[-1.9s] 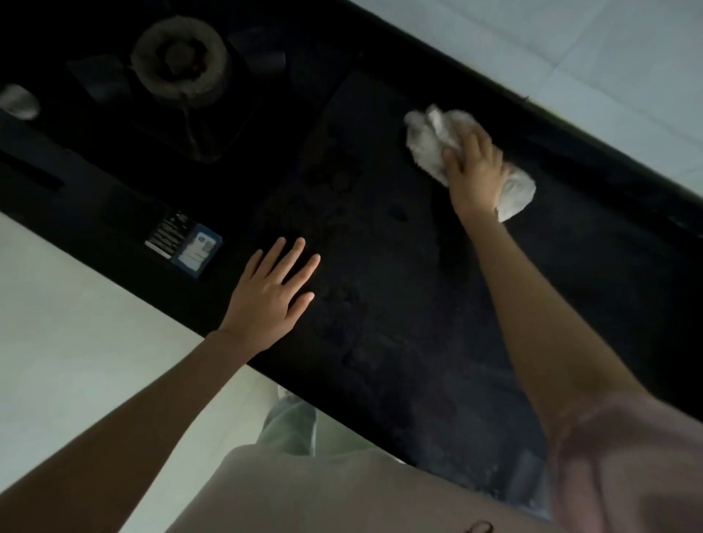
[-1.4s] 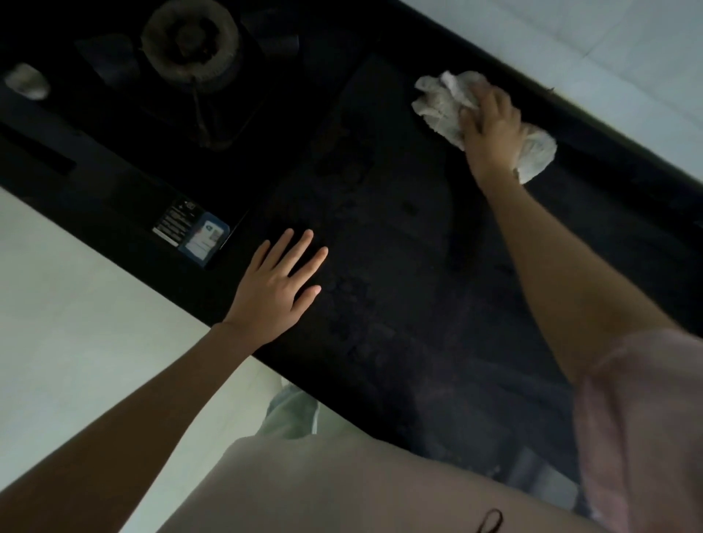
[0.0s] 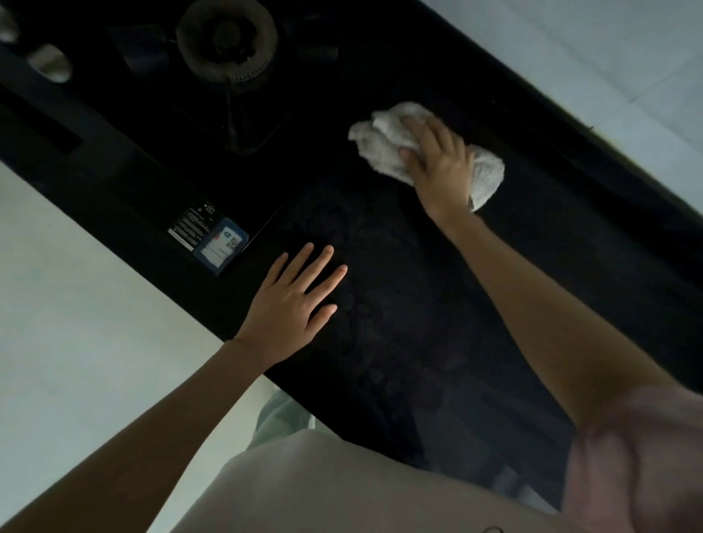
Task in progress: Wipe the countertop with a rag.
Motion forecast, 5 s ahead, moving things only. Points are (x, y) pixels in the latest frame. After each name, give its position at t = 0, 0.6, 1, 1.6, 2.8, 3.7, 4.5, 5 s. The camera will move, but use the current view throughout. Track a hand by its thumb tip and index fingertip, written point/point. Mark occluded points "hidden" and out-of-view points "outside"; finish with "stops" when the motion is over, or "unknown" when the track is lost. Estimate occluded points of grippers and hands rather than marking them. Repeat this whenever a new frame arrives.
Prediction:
white cleaning rag: (425, 153) (393, 205) (424, 212) (431, 317) (326, 394) (357, 347) (275, 327) (316, 253)
left hand: (331, 303)/(338, 266) (331, 304)/(338, 267) (332, 305)/(338, 268) (329, 308)/(338, 269) (227, 332)/(251, 299) (227, 328)/(252, 299) (164, 270)/(187, 239) (163, 272)/(189, 241)
right hand: (407, 151)/(414, 122) (374, 205)/(380, 176) (404, 209)/(413, 182) (412, 307)/(433, 283) (309, 387)/(329, 357) (339, 333)/(358, 306) (256, 312)/(278, 287) (297, 241)/(316, 217)

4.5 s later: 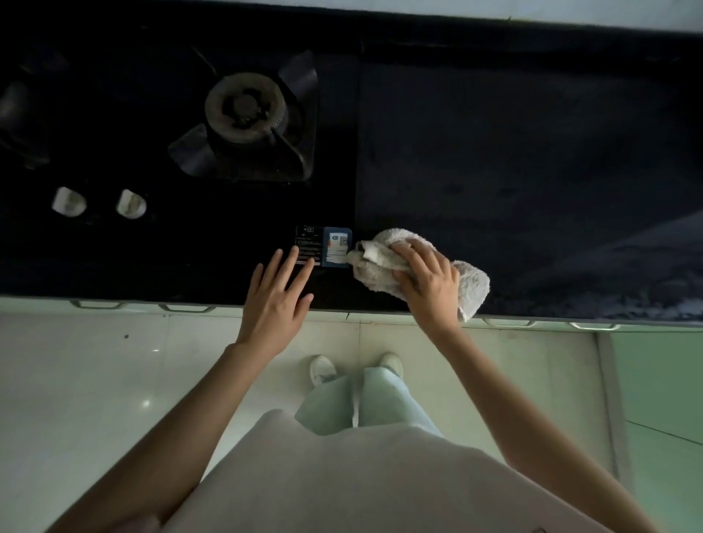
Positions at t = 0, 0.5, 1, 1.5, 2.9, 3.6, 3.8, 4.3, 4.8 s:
white cleaning rag: (417, 271) (403, 208) (400, 125) (398, 145) (401, 283) (465, 284) (426, 282) (458, 279) (508, 282)
left hand: (306, 296)/(306, 263) (310, 294)/(307, 264) (309, 294)/(308, 261) (309, 293)/(306, 262) (309, 296)/(309, 263) (307, 297)/(307, 264) (307, 297)/(307, 264) (317, 296)/(316, 265) (450, 304)/(455, 276)
right hand: (398, 271)/(397, 247) (386, 208)/(385, 185) (384, 129)/(382, 107) (383, 146)/(380, 124) (386, 285)/(390, 260) (457, 291)/(467, 267) (433, 299)/(438, 270) (465, 293)/(473, 268) (516, 298)/(530, 273)

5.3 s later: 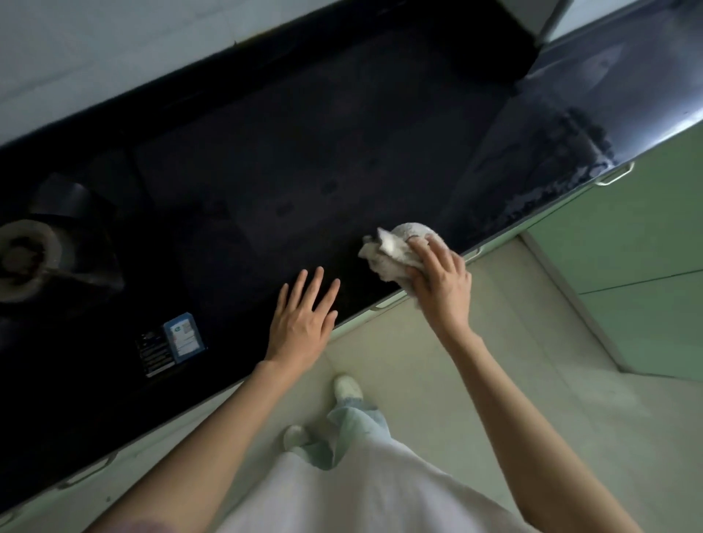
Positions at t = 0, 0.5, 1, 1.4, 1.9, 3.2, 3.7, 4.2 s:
white cleaning rag: (402, 255) (396, 252) (374, 269) (368, 272) (366, 269) outside outside outside
left hand: (332, 312)/(331, 286) (331, 312)/(329, 287) (325, 322)/(328, 291) (312, 324)/(321, 297) (312, 328)/(322, 299) (590, 351)/(577, 311) outside outside
right hand: (411, 267)/(414, 242) (398, 264)/(405, 237) (377, 282)/(395, 254) (368, 287)/(390, 256) (368, 289)/(387, 258) outside outside outside

